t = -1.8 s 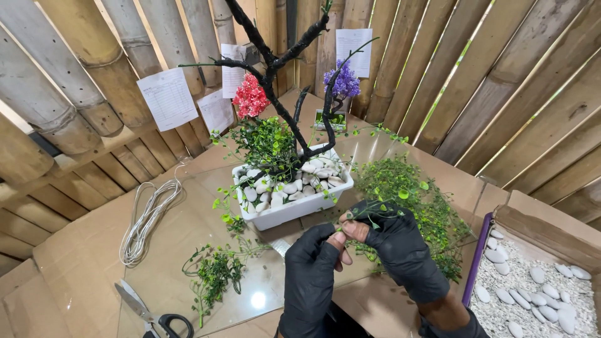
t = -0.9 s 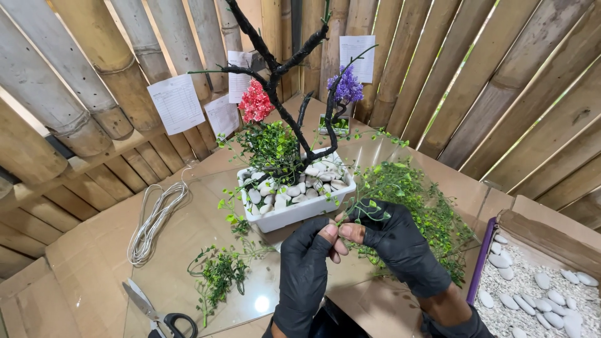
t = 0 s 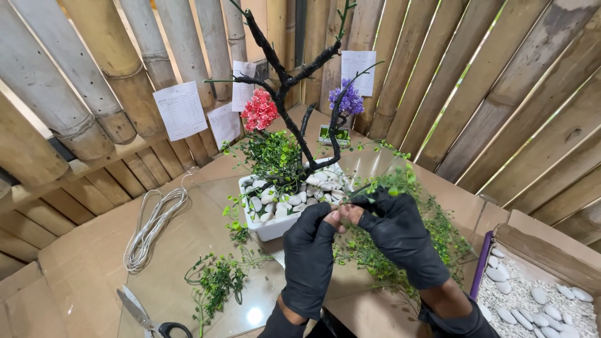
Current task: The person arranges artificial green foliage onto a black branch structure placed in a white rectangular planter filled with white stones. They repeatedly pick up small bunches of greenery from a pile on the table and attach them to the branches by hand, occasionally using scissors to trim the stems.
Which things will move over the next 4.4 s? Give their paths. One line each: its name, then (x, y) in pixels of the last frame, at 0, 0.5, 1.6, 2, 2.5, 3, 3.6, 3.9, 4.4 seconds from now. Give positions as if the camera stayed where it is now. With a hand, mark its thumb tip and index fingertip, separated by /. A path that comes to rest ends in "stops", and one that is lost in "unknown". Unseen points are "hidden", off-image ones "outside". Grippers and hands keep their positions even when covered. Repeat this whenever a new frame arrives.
green sprig with round leaves: (385, 184) (368, 146) (338, 126) (332, 118) (332, 116) (332, 116) (331, 118) (326, 114) (325, 121)
left hand: (336, 214)/(337, 211) (322, 169)/(327, 169) (307, 144)/(306, 135) stops
right hand: (344, 210)/(343, 200) (327, 166)/(336, 168) (307, 133)/(312, 138) (309, 134)/(318, 133) (303, 126)/(314, 145) (302, 130)/(309, 146) (312, 138)/(312, 131) (304, 140)/(303, 142) (308, 133)/(309, 150)

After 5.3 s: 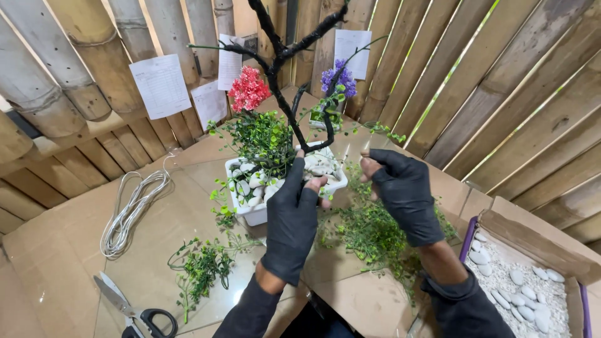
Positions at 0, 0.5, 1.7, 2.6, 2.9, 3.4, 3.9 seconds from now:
green sprig with round leaves: hidden hidden (343, 251) (338, 281) (340, 283) (339, 277) (352, 280)
left hand: (314, 179)/(301, 153) (294, 280)/(298, 269) (327, 235)/(320, 224) (320, 288)/(320, 286) (316, 295)/(321, 289) (342, 301)/(330, 296) (339, 291)/(346, 298)
right hand: (363, 160)/(363, 151) (375, 218)/(374, 211) (407, 187)/(406, 184) (394, 205)/(409, 187) (375, 235)/(380, 215) (344, 299)/(345, 289) (368, 279)/(358, 282)

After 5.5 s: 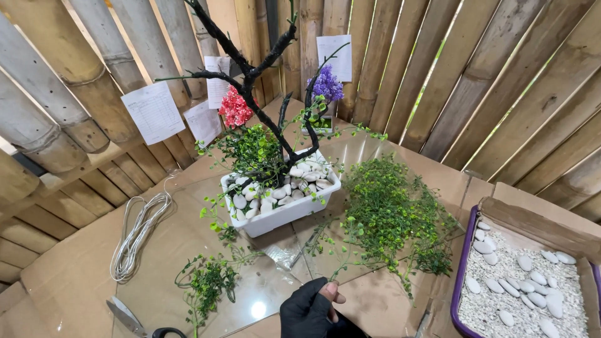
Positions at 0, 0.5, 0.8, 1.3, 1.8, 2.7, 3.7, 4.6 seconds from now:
green sprig with round leaves: (340, 258) (345, 260) (346, 259) (333, 232) (319, 211) (384, 199) (391, 69) (358, 46)
left hand: (332, 285)/(337, 282) (336, 287)/(340, 285) (336, 284)/(342, 280) (323, 267)/(320, 251) (320, 248)/(328, 247) (349, 229)/(355, 221) (304, 131)/(291, 113) (304, 101)/(300, 89)

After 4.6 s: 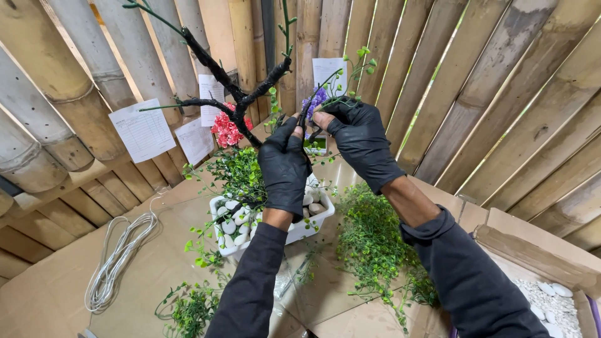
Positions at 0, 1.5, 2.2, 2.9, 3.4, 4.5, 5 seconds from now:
green sprig with round leaves: (355, 75) (345, 79) (344, 77) (345, 79) (345, 87) (336, 91) (341, 81)
right hand: (314, 116)/(314, 113) (305, 119)/(307, 115) (304, 121)/(305, 119) (305, 125)/(306, 121) (302, 132)/(307, 117) (305, 133)/(305, 110) (300, 137)/(307, 112)

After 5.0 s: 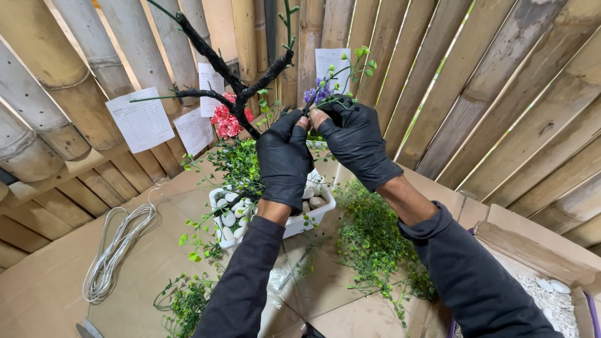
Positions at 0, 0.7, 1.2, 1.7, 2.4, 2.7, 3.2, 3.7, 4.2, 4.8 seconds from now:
left hand: (306, 117)/(302, 112) (312, 123)/(307, 111) (314, 122)/(306, 113) (313, 123)/(306, 114) (312, 125)/(305, 114) (312, 124)/(305, 114) (310, 122)/(308, 111) (300, 132)/(303, 113) stops
right hand: (304, 128)/(311, 103) (309, 109)/(312, 112) (306, 111)/(309, 110) (311, 111)/(311, 108) (312, 116)/(312, 110) (310, 113)/(310, 112) (311, 114)/(313, 108) (333, 136)/(337, 114) (400, 115)/(413, 64) (380, 283)/(376, 243)

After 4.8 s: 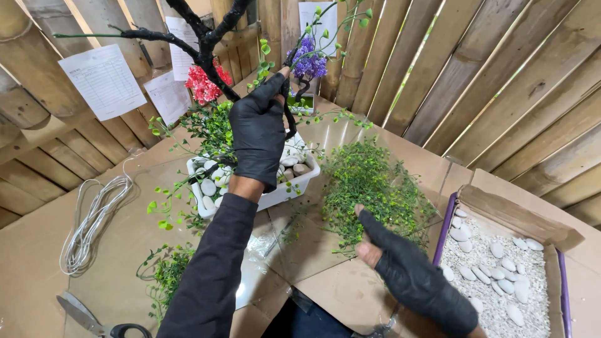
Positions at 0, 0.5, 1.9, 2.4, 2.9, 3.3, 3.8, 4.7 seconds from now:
small green leafy sprig: hidden hidden hidden hidden hidden hidden (387, 177) (431, 145)
left hand: (281, 96)/(283, 78) (281, 96)/(284, 75) (283, 99)/(284, 74) (298, 187)/(310, 163) (302, 265)/(307, 245) (302, 270)/(306, 249) (357, 264)/(355, 230) (367, 191)/(358, 171)
right hand: (363, 246)/(360, 208) (350, 251)/(352, 232) (460, 194)/(397, 162) (417, 212)/(392, 203) (380, 188)/(380, 177) (376, 194)/(375, 185) (390, 170)/(392, 175) (449, 139)/(437, 140)

